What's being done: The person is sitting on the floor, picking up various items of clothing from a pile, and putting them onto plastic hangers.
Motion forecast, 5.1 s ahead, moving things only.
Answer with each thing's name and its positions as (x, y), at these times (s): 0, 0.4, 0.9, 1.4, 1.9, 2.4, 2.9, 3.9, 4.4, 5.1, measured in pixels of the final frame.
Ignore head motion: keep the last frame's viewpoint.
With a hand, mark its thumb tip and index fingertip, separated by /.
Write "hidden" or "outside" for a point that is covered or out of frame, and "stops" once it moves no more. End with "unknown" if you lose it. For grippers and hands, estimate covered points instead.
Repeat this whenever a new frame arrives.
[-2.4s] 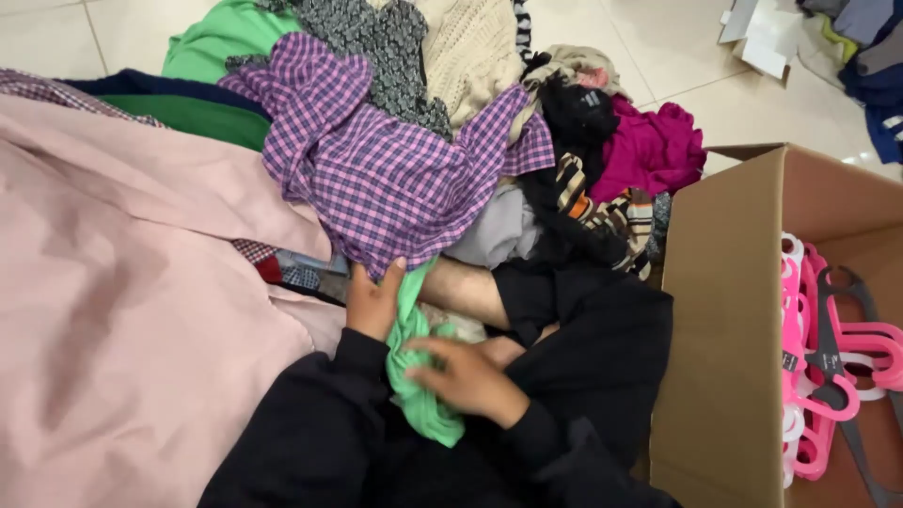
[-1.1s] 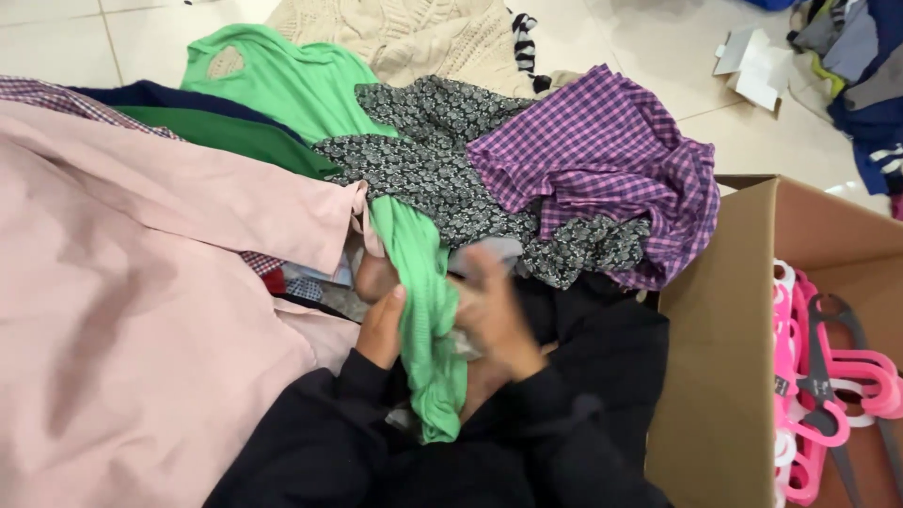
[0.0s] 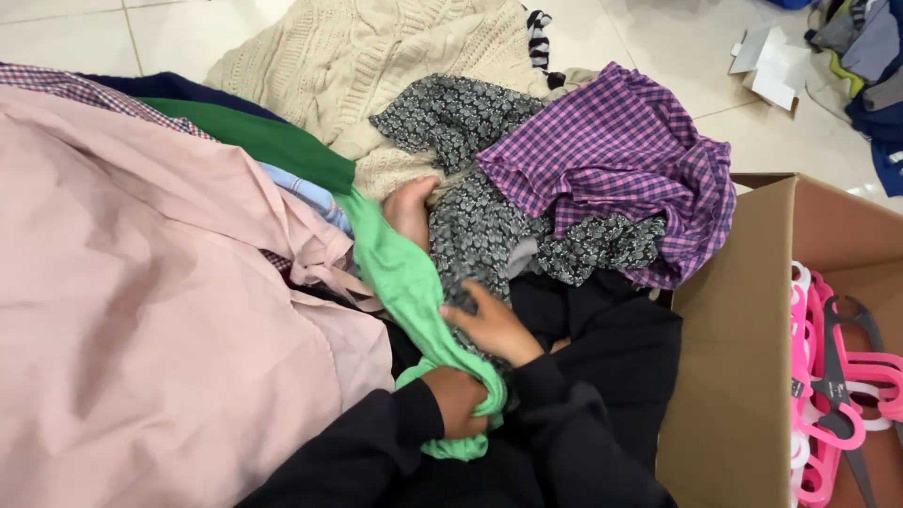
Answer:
light green long-sleeve shirt: (412, 303) (442, 316) (426, 304) (555, 65) (374, 254) (351, 281) (458, 285) (437, 317) (495, 309) (499, 309)
black and white floral garment: (480, 198) (543, 203) (601, 205) stops
left hand: (486, 420)/(459, 413) (490, 373)/(477, 360) (372, 278)/(347, 250) outside (164, 260)/(150, 233) (139, 355)/(131, 331) (412, 353)/(395, 306) (392, 264)/(407, 239) (386, 277)/(385, 278) (415, 278)/(421, 252)
right hand: (442, 307)/(461, 279) (653, 227)/(706, 215) (496, 311)/(487, 279) unknown

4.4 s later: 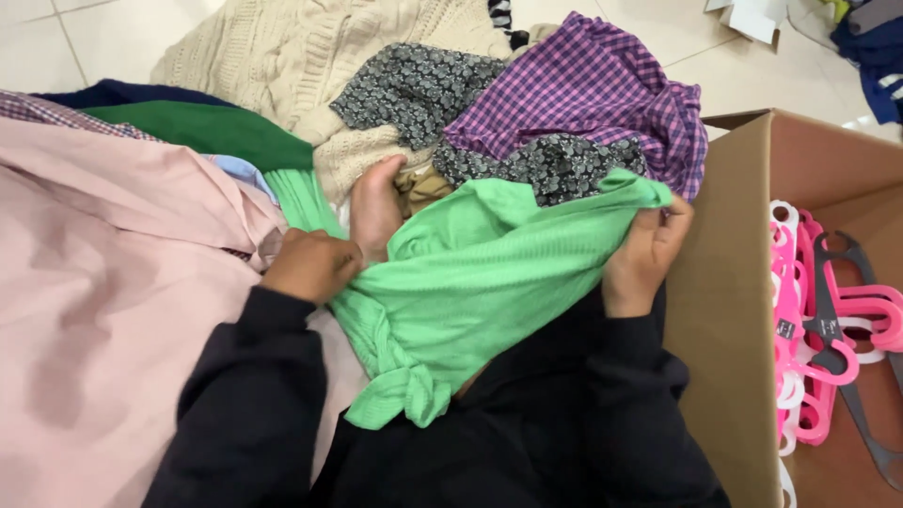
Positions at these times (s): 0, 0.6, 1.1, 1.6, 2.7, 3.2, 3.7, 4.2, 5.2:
light green long-sleeve shirt: (466, 282) (475, 282) (443, 264) (487, 246) (427, 273) (401, 180) (414, 289) (452, 273) (448, 250)
left hand: (357, 262)/(356, 264) (390, 260)/(394, 233) (313, 215)/(334, 203) (379, 326)/(373, 308) (142, 234)/(185, 232) (13, 180)/(15, 195) (258, 296)/(251, 248) (389, 271)/(388, 242) (98, 213)/(50, 197)
right hand: (654, 201)/(651, 200) (651, 231)/(652, 230) (416, 409)/(422, 334) (611, 252)/(621, 225) (647, 117)/(642, 90) (762, 65)/(752, 58) (634, 192)/(639, 151) (509, 250)/(502, 219) (868, 261)/(861, 211)

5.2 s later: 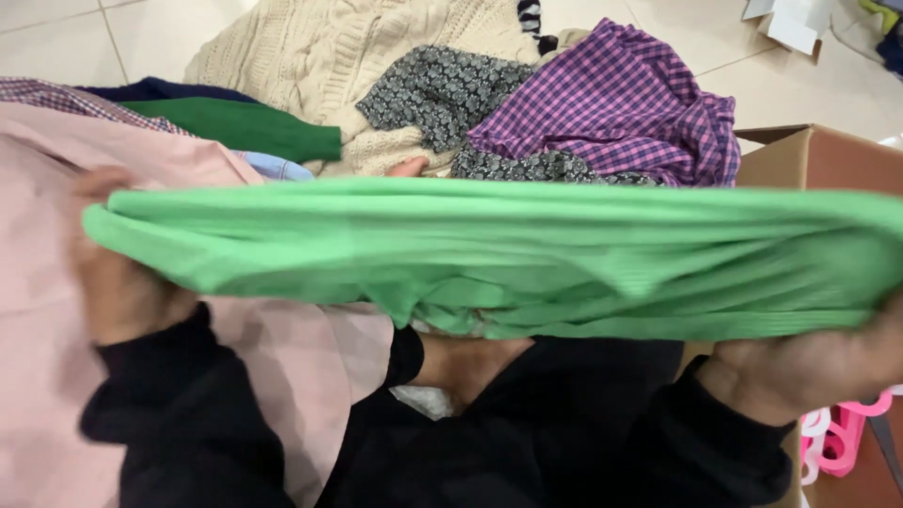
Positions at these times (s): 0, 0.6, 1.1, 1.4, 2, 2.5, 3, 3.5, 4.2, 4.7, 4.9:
light green long-sleeve shirt: (480, 254) (445, 160) (459, 181) (460, 197) (456, 248) (477, 240) (469, 245) (469, 257) (460, 261) (460, 282) (455, 292)
left hand: (140, 200)/(97, 183) (287, 90)/(265, 35) (427, 323)/(435, 302) (396, 365)/(400, 357) (405, 262)/(411, 239) (387, 266)/(378, 246) (406, 293)/(410, 262) (346, 308)/(354, 313) (343, 203)/(338, 204) (425, 249)/(426, 255) (405, 267)/(384, 263)
right hand: outside (606, 72)/(682, 39) (493, 303)/(482, 272) (518, 324)/(502, 299) (481, 247)/(491, 210) (656, 188)/(661, 176) (500, 246)/(499, 223) (508, 294)/(499, 293) (520, 161)/(516, 160) (473, 287)/(469, 285) (419, 359)/(422, 362)

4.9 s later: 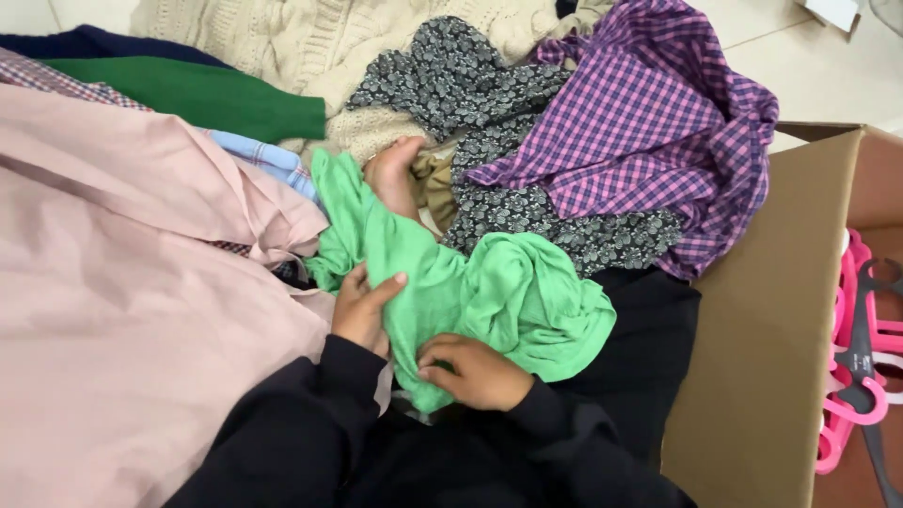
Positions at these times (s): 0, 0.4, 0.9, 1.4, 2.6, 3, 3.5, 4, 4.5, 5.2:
light green long-sleeve shirt: (459, 296) (455, 305) (450, 293) (419, 252) (503, 248) (498, 256) (404, 126) (413, 163) (411, 175) (425, 210)
left hand: (405, 268)/(379, 257) (426, 334)/(418, 311) (336, 313)/(344, 267) (80, 191)/(58, 192) (351, 255)/(345, 268) (336, 264)/(331, 270) outside/(72, 5) (431, 338)/(436, 312) (309, 268)/(306, 252) (355, 406)/(359, 363)
right hand: (420, 372)/(422, 373) (458, 286)/(437, 254) (534, 220)/(522, 196) (698, 196)/(699, 183) (645, 145)/(633, 154) (662, 160)/(650, 175) (712, 13)/outside (504, 277)/(501, 272) (436, 265)/(450, 238) (566, 301)/(587, 268)

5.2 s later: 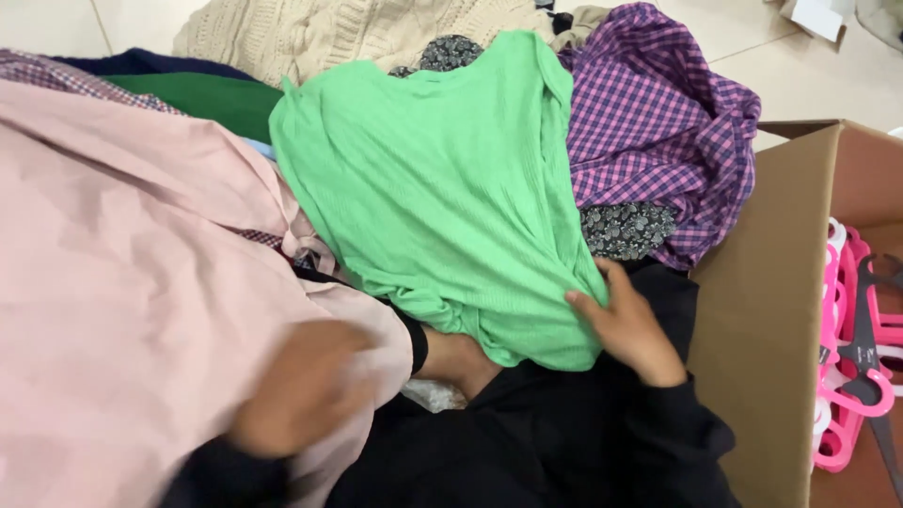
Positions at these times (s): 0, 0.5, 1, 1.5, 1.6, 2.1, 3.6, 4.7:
light green long-sleeve shirt: (437, 205) (436, 196) (450, 220) (444, 235) (455, 233) (629, 217) (533, 194) (443, 222)
pink plastic hanger: hidden hidden hidden hidden hidden hidden (806, 316) (470, 166)
left hand: (372, 385)/(377, 345) (424, 306)/(434, 294) (403, 410)/(398, 387) (361, 440)/(371, 405) (412, 406)/(419, 367) (756, 422)/(786, 408) (574, 314)/(578, 296) (353, 85)/(344, 92)
right hand: (569, 289)/(589, 261) (606, 259)/(632, 235) (616, 254)/(639, 236) (564, 355)/(536, 305) (555, 372)/(544, 314) (822, 413)/(824, 388) (823, 357)/(862, 302) (490, 177)/(507, 159)

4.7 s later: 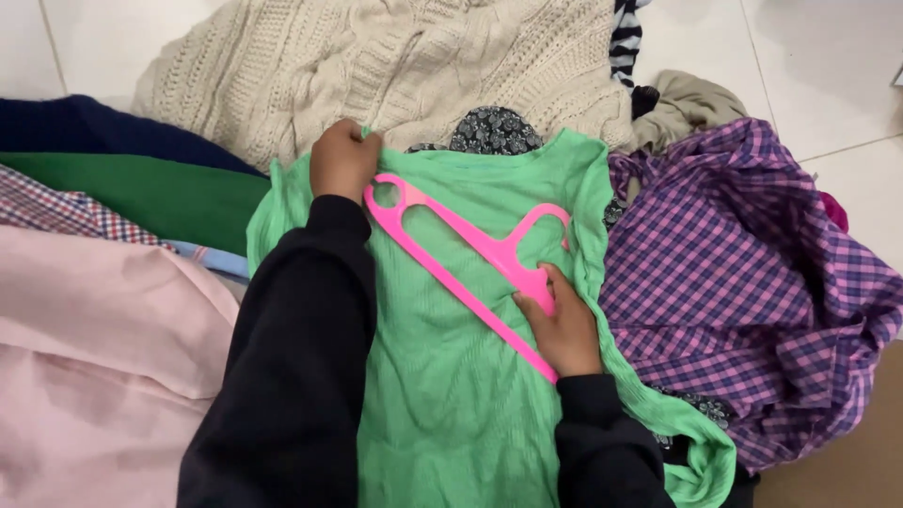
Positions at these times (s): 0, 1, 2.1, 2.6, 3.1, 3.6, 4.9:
light green long-sleeve shirt: (451, 325) (415, 458) (423, 429) (410, 448) (408, 445) (379, 463) (393, 459)
pink plastic hanger: (494, 268) (513, 419) (419, 456) (419, 456) (442, 441) (541, 483) (448, 484)
left hand: (377, 139)/(366, 144) (270, 322)/(283, 262) (332, 351)/(316, 317) (336, 336)/(325, 329) (323, 309)/(308, 301) (308, 320)/(295, 302) (428, 496)/(424, 490)
right hand: (513, 297)/(541, 266) (545, 476)/(578, 437) (369, 323)/(346, 311) (408, 324)/(417, 285) (478, 448)/(511, 404) (569, 492)/(600, 480) (458, 448)/(470, 430)

